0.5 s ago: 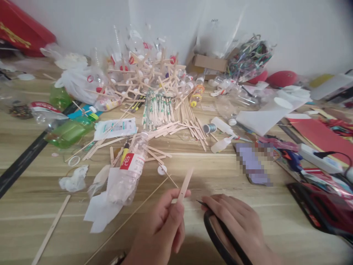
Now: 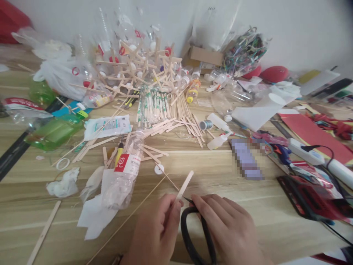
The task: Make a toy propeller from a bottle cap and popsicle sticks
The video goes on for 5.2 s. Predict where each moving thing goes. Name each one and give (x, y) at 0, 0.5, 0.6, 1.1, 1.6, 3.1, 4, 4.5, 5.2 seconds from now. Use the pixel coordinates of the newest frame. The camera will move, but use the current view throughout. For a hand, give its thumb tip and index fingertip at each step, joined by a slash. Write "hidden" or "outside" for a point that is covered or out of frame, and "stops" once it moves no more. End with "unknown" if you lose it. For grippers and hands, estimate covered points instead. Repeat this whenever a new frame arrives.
black scissors: (197, 221) (193, 213) (193, 208) (196, 197) (200, 197) (220, 188) (232, 194) stops
popsicle stick with a hole: (181, 191) (179, 188) (178, 187) (179, 188) (180, 187) (168, 186) (188, 204) (201, 188) (207, 230)
bamboo skewer with popsicle stick blade: (164, 177) (164, 177) (164, 177) (164, 177) (164, 177) (164, 177) (164, 177) (188, 201) (211, 237)
left hand: (181, 202)/(184, 216) (175, 208)/(180, 202) (173, 207)/(179, 205) (175, 206)/(181, 207) (170, 200)/(176, 180) (169, 193)/(169, 208) (168, 196)/(173, 207) (179, 201)/(182, 210) (202, 233)/outside
right hand: (202, 214)/(189, 200) (197, 203)/(185, 194) (194, 200)/(184, 195) (194, 196)/(188, 203) (188, 195)/(195, 216) (214, 188)/(214, 192) (208, 203)/(207, 213) (210, 190)/(211, 208) (224, 232)/(225, 250)

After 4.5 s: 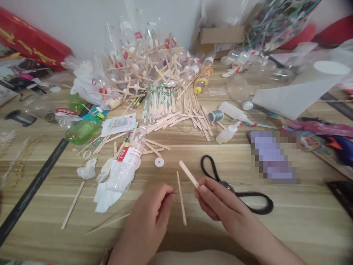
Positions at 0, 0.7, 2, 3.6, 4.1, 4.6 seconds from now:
popsicle stick with a hole: (195, 183) (189, 223) (191, 176) (183, 178) stops
bamboo skewer with popsicle stick blade: (179, 194) (186, 229) (179, 221) (179, 213) (186, 193) (184, 193)
glue bottle with yellow-green label: (227, 133) (227, 133) (227, 133) (265, 197) (275, 221) (226, 207)
left hand: (170, 193)/(174, 202) (178, 224)/(178, 260) (180, 216)/(183, 231) (172, 219)/(178, 231) (178, 196)/(185, 195) (176, 195)/(181, 197)
right hand: (197, 185)/(201, 204) (194, 226)/(202, 247) (196, 181)/(192, 187) (282, 211)/(240, 173) (251, 226)/(261, 200) (208, 211)/(214, 190)

